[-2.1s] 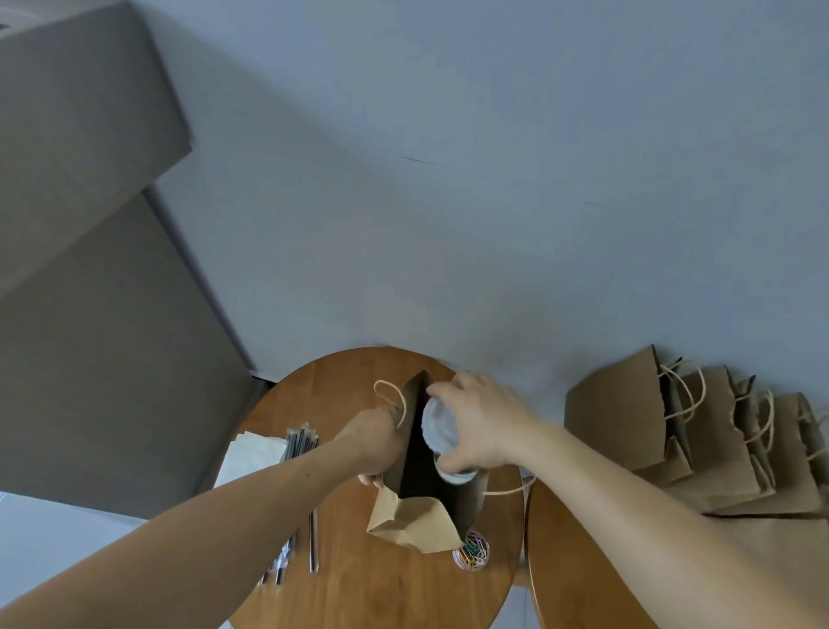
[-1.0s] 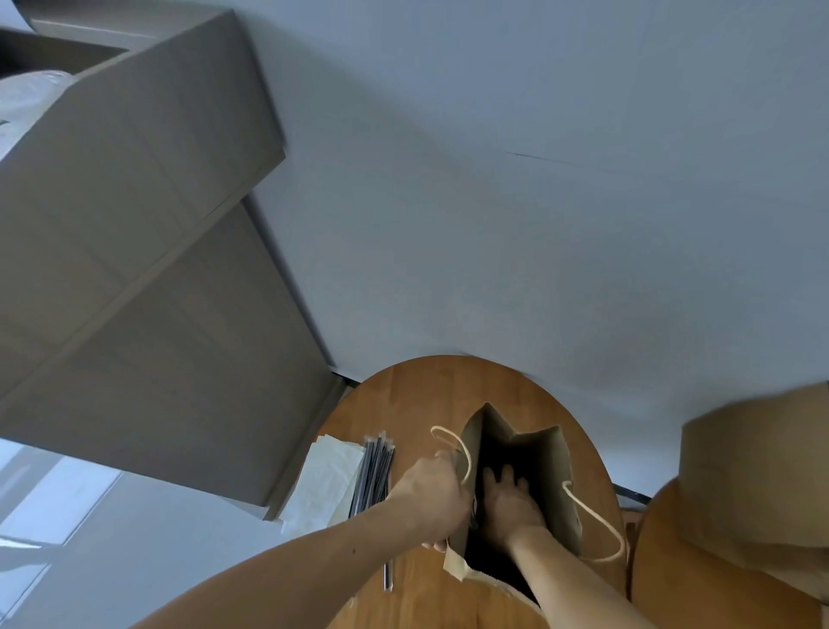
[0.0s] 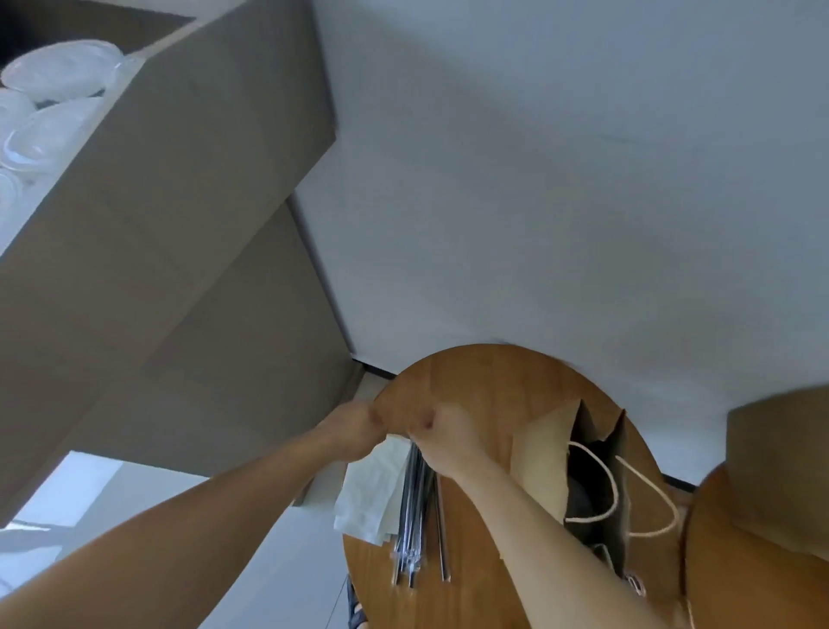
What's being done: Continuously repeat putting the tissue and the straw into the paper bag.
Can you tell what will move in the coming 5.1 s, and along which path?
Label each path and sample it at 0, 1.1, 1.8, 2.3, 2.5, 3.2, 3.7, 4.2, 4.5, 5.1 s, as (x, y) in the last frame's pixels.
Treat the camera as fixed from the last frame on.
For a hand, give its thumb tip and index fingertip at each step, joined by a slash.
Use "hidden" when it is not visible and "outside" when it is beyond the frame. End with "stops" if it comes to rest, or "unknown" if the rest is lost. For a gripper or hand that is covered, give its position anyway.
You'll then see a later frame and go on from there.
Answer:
brown paper bag: (570, 495) (570, 495) (570, 495) (570, 495) (570, 495) (570, 495) (570, 495) (570, 495) (570, 495) (569, 518)
white tissue: (372, 486) (369, 471) (380, 441) (371, 455) (374, 459) (423, 409) (472, 370) (577, 370) (679, 354) (593, 406)
wrapped black straw: (440, 521) (440, 521) (440, 521) (441, 526) (441, 518) (442, 426) (475, 393) (564, 394) (666, 368) (602, 433)
left hand: (376, 427)/(377, 435) (345, 458)/(346, 461) (371, 427)/(367, 436) (369, 448)/(372, 448) (370, 453)/(373, 450) (414, 416)/(430, 401) (479, 355)/(482, 355) (574, 349)/(579, 351) (595, 349)/(588, 344) (558, 496)/(545, 507)
right hand: (423, 429)/(424, 445) (386, 485)/(391, 505) (390, 465)/(400, 463) (441, 526)/(444, 517) (445, 525)/(446, 521) (437, 444)/(438, 426) (474, 399)/(493, 385) (560, 373)/(561, 366) (652, 352)/(659, 354) (602, 419)/(595, 402)

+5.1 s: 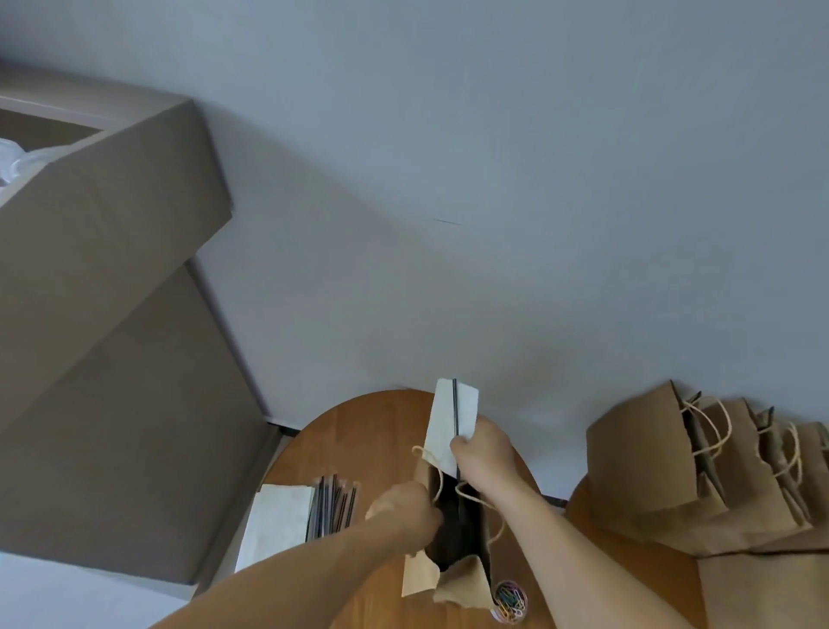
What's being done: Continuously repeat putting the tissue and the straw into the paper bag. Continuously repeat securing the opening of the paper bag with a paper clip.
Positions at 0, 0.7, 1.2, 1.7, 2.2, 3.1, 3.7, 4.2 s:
brown paper bag: (449, 534) (461, 518) (455, 511) (449, 520) (442, 520) (447, 518) (451, 507) (452, 508)
white tissue: (449, 425) (437, 502) (436, 494) (448, 508) hidden hidden hidden hidden
wrapped black straw: (457, 447) (442, 526) (434, 514) (444, 523) hidden hidden hidden hidden
left hand: (432, 511)/(423, 525) (406, 525)/(407, 547) (402, 517)/(402, 538) (438, 521)/(428, 491) (475, 543)/(461, 522) (440, 482)/(438, 481) (429, 468)/(423, 487) (425, 476)/(421, 490)
right hand: (461, 437)/(458, 424) (442, 509)/(438, 511) (441, 512)/(446, 502) (487, 419)/(488, 406) (465, 474)/(462, 504) (473, 477)/(477, 475) (526, 485)/(521, 487) (507, 598)/(509, 596)

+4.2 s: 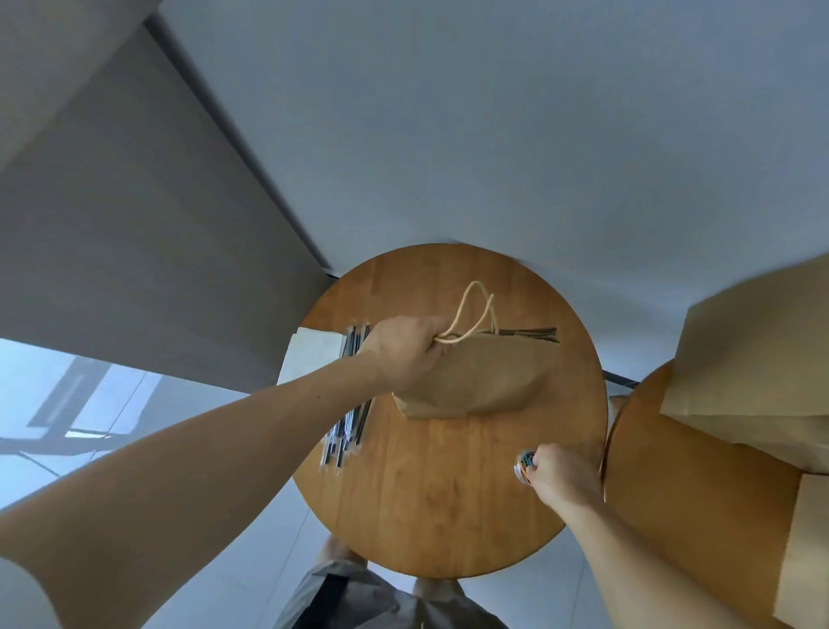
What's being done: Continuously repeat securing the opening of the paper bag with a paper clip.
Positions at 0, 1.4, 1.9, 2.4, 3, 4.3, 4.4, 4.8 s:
brown paper bag: (477, 374) (467, 373) (456, 377) (458, 376) (457, 377) (467, 377) stops
blue paper clip: hidden (485, 380) (477, 330) (473, 327) (467, 331) (471, 351) stops
left hand: (443, 336)/(437, 350) (450, 333)/(445, 330) (452, 335)/(450, 342) (452, 335)/(453, 339) (454, 331)/(452, 342) (429, 354)/(434, 322) (413, 371)/(412, 313) (389, 374)/(397, 374)
right hand: (533, 465)/(537, 463) (481, 384)/(474, 377) (478, 323)/(472, 309) (473, 321)/(467, 320) (466, 325)/(469, 321) (509, 338)/(518, 303) (522, 356)/(548, 299) (527, 361)/(531, 367)

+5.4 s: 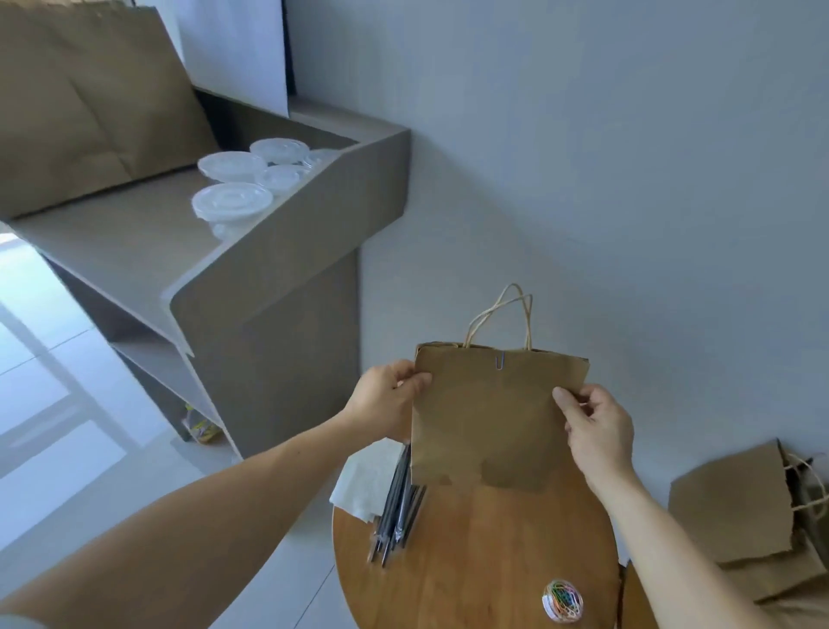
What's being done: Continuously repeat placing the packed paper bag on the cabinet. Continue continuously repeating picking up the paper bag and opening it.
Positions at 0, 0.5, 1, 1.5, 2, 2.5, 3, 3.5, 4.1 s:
brown paper bag: (495, 415) (219, 261) outside (30, 77) (112, 104) (145, 100) (142, 97) (116, 74) hidden
blue paper clip: (501, 361) (214, 90) outside outside (104, 33) (138, 36) (129, 30) hidden hidden
left hand: (425, 378)/(428, 385) (70, 145)/(107, 181) outside outside (50, 62)/(21, 82) (87, 63)/(63, 78) (74, 45)/(84, 63) (189, 101)/(203, 89) (417, 212)/(447, 189)
right hand: (557, 391)/(562, 404) (362, 145)/(366, 151) outside (117, 9)/(116, 11) (179, 50)/(182, 59) (204, 51)/(205, 56) (184, 72)/(205, 66) (220, 91)/(246, 91) (444, 244)/(478, 248)

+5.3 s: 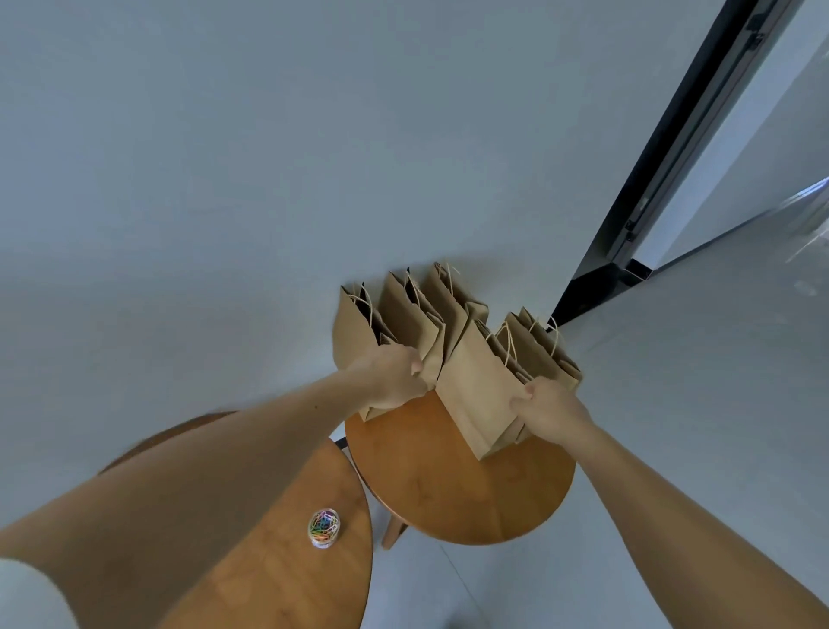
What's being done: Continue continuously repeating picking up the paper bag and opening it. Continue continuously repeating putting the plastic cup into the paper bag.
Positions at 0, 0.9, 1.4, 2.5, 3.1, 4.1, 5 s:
brown paper bag: (484, 389) (478, 407) (260, 504) (193, 527) (199, 523) (191, 527) (191, 527)
left hand: (424, 381)/(419, 370) (427, 383)/(420, 373) (187, 498)/(173, 480) (198, 528)/(176, 531) (166, 531)/(148, 552) (113, 571)/(101, 529) outside
right hand: (515, 401)/(527, 410) (484, 367)/(499, 375) (284, 452)/(299, 463) (189, 515)/(196, 485) (203, 496)/(209, 491) (211, 488)/(204, 437) outside

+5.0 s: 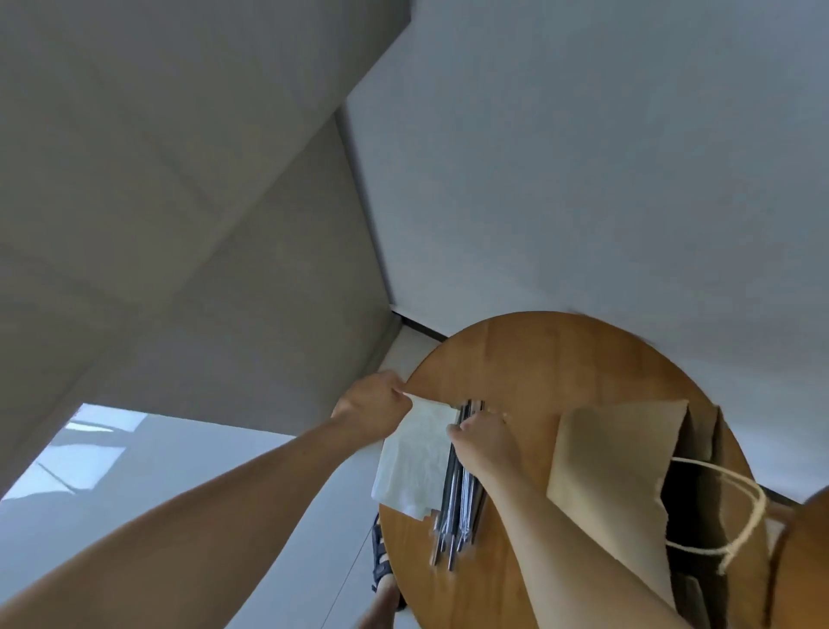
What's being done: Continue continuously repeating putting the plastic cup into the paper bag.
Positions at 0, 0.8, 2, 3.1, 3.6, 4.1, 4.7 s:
white tissue: (414, 454) (409, 444) (421, 423) (427, 434) (449, 426) (461, 436) (459, 462)
wrapped black straw: hidden hidden (487, 474) (473, 472) (445, 437) (457, 438) (452, 470)
left hand: (400, 393)/(404, 385) (392, 414)/(396, 407) (415, 409)/(423, 408) (416, 410)/(427, 414) (445, 411)/(447, 414) (459, 409)/(458, 407) (449, 417)/(440, 417)
right hand: (458, 427)/(471, 445) (457, 414)/(454, 431) (471, 472)/(481, 483) (466, 477)/(477, 478) (432, 442)/(441, 454) (447, 451)/(456, 432) (464, 485)/(482, 492)

